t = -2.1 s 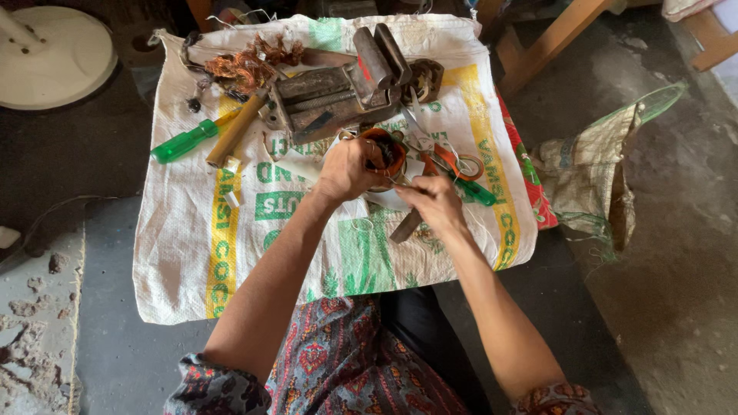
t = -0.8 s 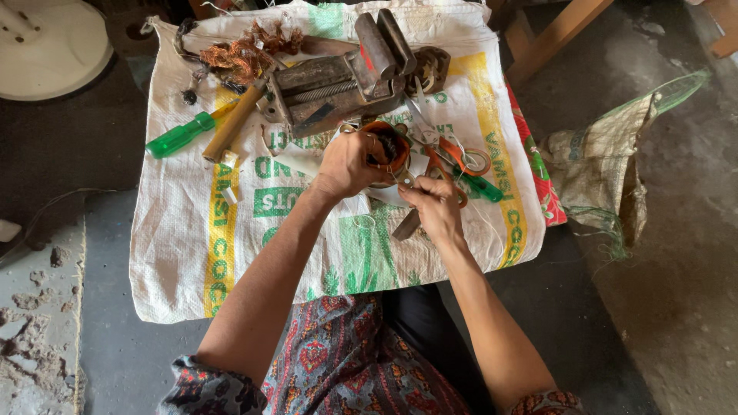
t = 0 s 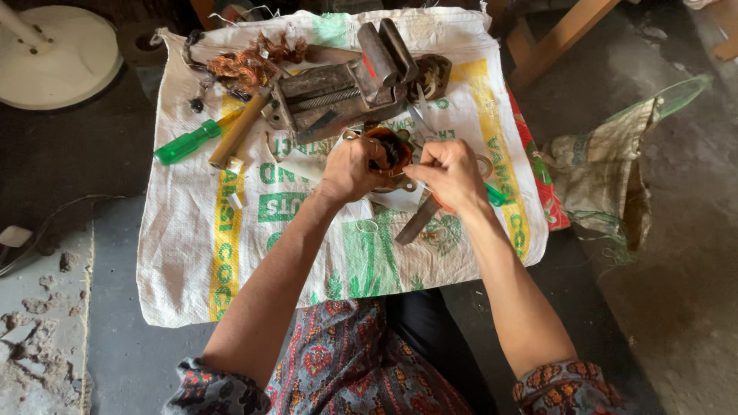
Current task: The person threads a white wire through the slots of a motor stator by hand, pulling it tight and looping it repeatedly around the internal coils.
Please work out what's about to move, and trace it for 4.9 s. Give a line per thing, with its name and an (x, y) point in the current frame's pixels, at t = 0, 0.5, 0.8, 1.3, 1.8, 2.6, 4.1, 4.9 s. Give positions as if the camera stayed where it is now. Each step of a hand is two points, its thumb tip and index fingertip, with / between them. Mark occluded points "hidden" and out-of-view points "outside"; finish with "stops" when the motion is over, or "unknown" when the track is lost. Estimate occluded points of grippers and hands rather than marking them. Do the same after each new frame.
thin white wire: (400, 173) (401, 176) (402, 185) (398, 187) (417, 180) (423, 183) (430, 185) (404, 182)
left hand: (395, 185)/(383, 167) (398, 183)/(382, 160) (392, 186)/(382, 169) (391, 183)/(382, 165) (399, 180)/(383, 163) (409, 179)/(392, 159) (390, 176)/(388, 172) (388, 182)/(382, 170)
right hand: (407, 170)/(425, 176) (411, 174)/(428, 182) (408, 192)/(420, 205) (403, 190)/(413, 201) (411, 167)/(428, 172) (407, 157)/(425, 159) (402, 144)/(402, 132) (409, 173)/(403, 168)

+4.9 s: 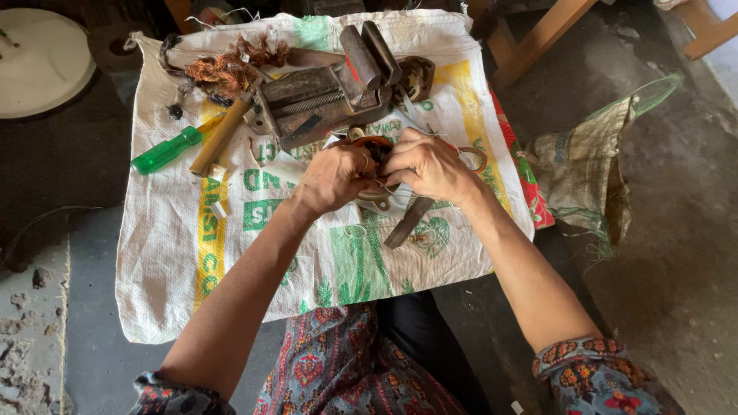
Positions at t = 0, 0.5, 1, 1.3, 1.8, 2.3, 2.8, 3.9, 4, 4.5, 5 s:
left hand: (374, 190)/(368, 178) (374, 192)/(369, 177) (375, 186)/(370, 174) (376, 187)/(369, 174) (376, 189)/(370, 178) (379, 187)/(375, 174) (374, 191)/(367, 177) (377, 187)/(362, 165) (379, 187)/(360, 164) (377, 194)/(363, 172) (378, 190)/(371, 174)
right hand: (395, 181)/(389, 176) (390, 186)/(386, 171) (398, 167)/(401, 162) (397, 165)/(401, 160) (399, 150)/(391, 131) (398, 151)/(387, 136) (398, 180)/(391, 167) (401, 176)/(389, 177) (398, 174)/(391, 179) (393, 188)/(385, 177) (401, 175)/(390, 179)

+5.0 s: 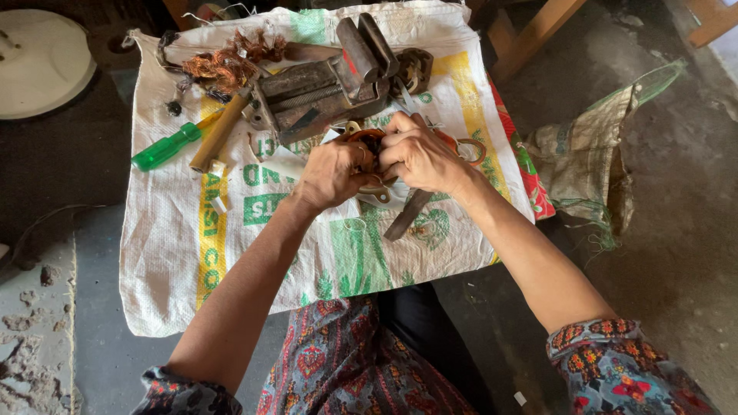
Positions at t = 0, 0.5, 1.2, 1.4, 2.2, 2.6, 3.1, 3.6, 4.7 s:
thin white wire: (383, 182) (393, 187) (380, 167) (378, 166) (378, 185) (386, 188) (385, 168) (375, 193) (369, 187)
right hand: (399, 168)/(388, 172) (377, 197)/(392, 183) (390, 158)/(403, 170) (390, 155)/(396, 164) (379, 176)/(386, 189) (393, 175)/(395, 188) (396, 131)/(402, 142) (383, 178)/(383, 187) (392, 179)/(390, 165)

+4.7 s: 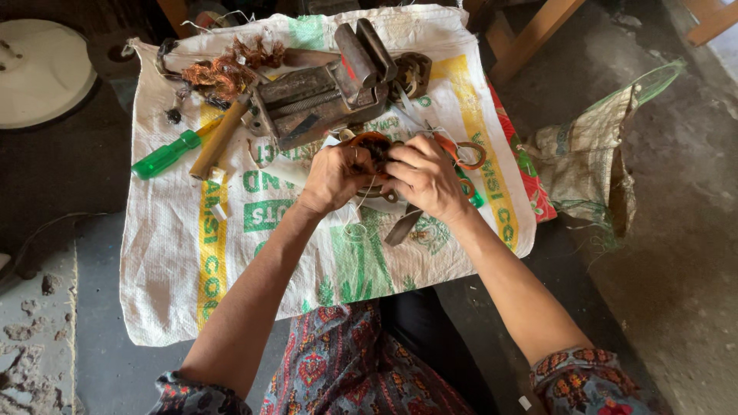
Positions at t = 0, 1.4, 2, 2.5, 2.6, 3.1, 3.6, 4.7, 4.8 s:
motor stator with copper coils: (370, 159) (366, 158) (368, 158) (371, 155) (368, 154) (361, 156) (360, 146) (361, 157) (361, 155)
thin white wire: (369, 190) (367, 189) (369, 189) (409, 197) (406, 197) (420, 161) (361, 167) (421, 147) (428, 131)
left hand: (377, 180)/(370, 173) (377, 185)/(366, 174) (378, 182)/(367, 174) (369, 166)/(352, 161) (364, 172)/(363, 167) (364, 171)/(360, 165) (363, 165)/(346, 149) (363, 173)/(357, 169) (364, 172)/(348, 159)
right hand: (392, 181)/(390, 168) (387, 178)/(386, 171) (389, 181)/(387, 168) (415, 190)/(416, 187) (414, 194)/(415, 187) (433, 153)/(434, 157) (382, 159)/(383, 168) (438, 124)/(444, 122) (446, 101)/(448, 107)

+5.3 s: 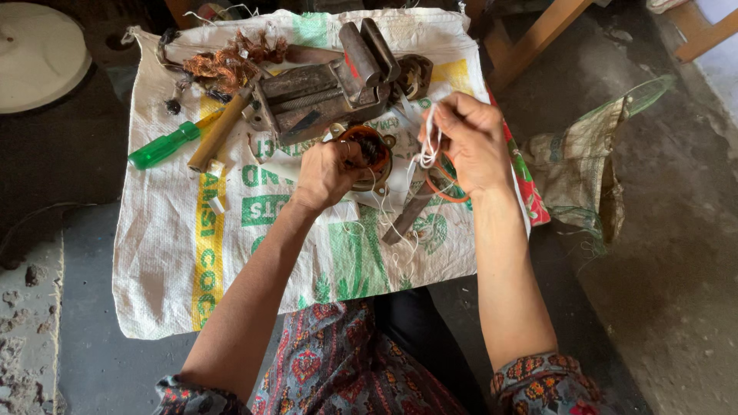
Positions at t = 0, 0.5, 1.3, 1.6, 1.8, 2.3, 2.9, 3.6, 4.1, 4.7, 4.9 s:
thin white wire: (427, 150) (415, 167) (395, 202) (401, 205) (415, 193) (391, 206) (388, 206) (388, 207) (380, 200) (386, 211) (385, 209)
right hand: (438, 109)/(430, 116) (439, 148)/(430, 154) (402, 198)/(399, 189) (413, 193)/(415, 188) (437, 190)/(441, 184) (402, 199)/(400, 196) (405, 207)/(399, 205) (400, 199)/(393, 196) (382, 180)/(389, 166) (390, 175)/(367, 143) (382, 177)/(372, 157)

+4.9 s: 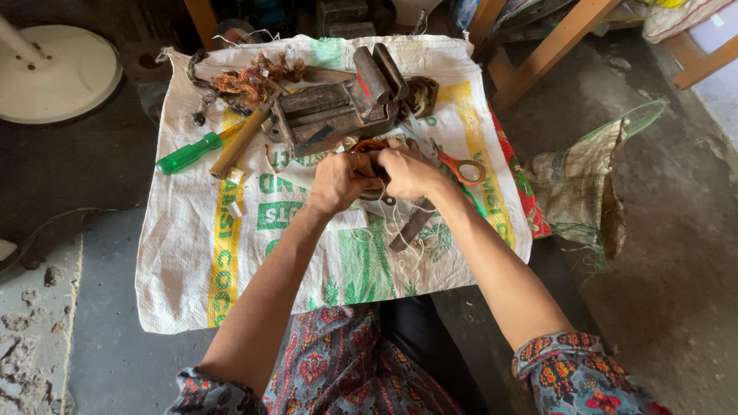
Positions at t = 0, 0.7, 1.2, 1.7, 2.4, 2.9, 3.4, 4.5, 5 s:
thin white wire: (392, 218) (393, 215) (392, 214) (390, 214) (390, 213) (388, 203) (392, 179) (388, 204) (389, 202)
right hand: (389, 187)/(380, 168) (386, 167)/(365, 162) (380, 163)/(369, 152) (384, 166)/(374, 150) (384, 164)/(373, 146) (381, 151)/(383, 131) (426, 115)/(434, 107) (426, 158)/(427, 122) (399, 176)/(391, 152)

